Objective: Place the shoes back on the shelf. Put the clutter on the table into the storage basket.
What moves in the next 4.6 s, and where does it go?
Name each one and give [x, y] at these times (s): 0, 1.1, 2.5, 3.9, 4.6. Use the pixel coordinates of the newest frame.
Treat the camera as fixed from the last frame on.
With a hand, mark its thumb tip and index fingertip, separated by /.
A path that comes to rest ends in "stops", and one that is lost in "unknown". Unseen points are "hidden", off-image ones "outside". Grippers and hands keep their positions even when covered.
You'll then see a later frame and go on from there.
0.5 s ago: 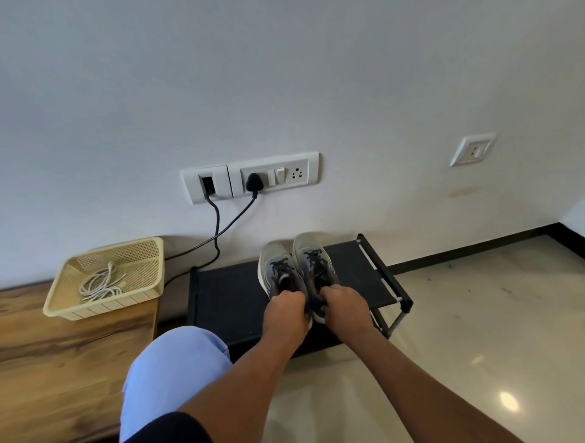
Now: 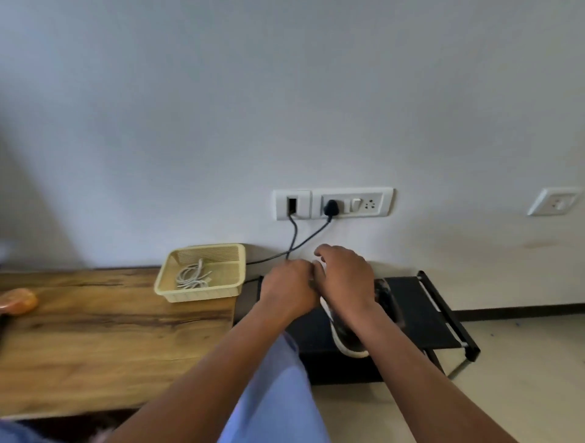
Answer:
small orange jar: [18, 301] [18, 301] [136, 243] [219, 260] [219, 261]
slim black stick-shaped item: hidden outside [119, 253] [208, 265] [199, 274]
left hand: [313, 285]/[311, 281] outside [119, 267]/[114, 269] [213, 271]/[201, 267] [76, 282]/[75, 276]
right hand: [316, 259]/[318, 255] [13, 318]/[21, 302] [125, 252]/[136, 232] [222, 261]/[223, 257] [94, 275]/[94, 261]

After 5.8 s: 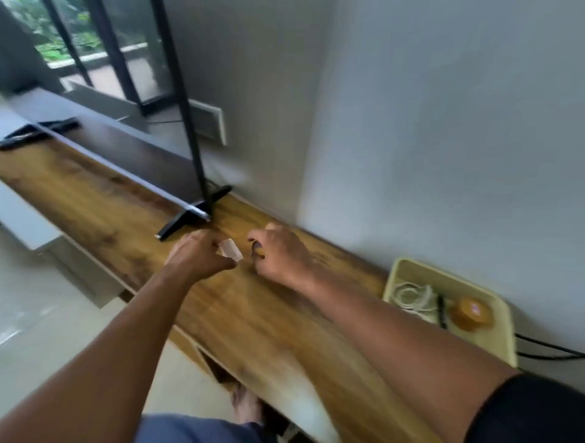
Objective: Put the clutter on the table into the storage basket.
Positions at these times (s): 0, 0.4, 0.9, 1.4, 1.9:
small clear plastic case: [229, 250] [394, 275] [479, 325] [468, 338] [461, 333]
small round clear container: [258, 249] [414, 279] [497, 331] [483, 344] [481, 344]
left hand: [236, 263]/[225, 247] [394, 293]/[385, 263] [469, 339]/[466, 307] [454, 345]/[459, 327] [453, 343]/[452, 308]
right hand: [255, 256]/[251, 247] [413, 288]/[405, 272] [509, 337]/[497, 319] [489, 340]/[484, 327] [486, 332]/[485, 320]

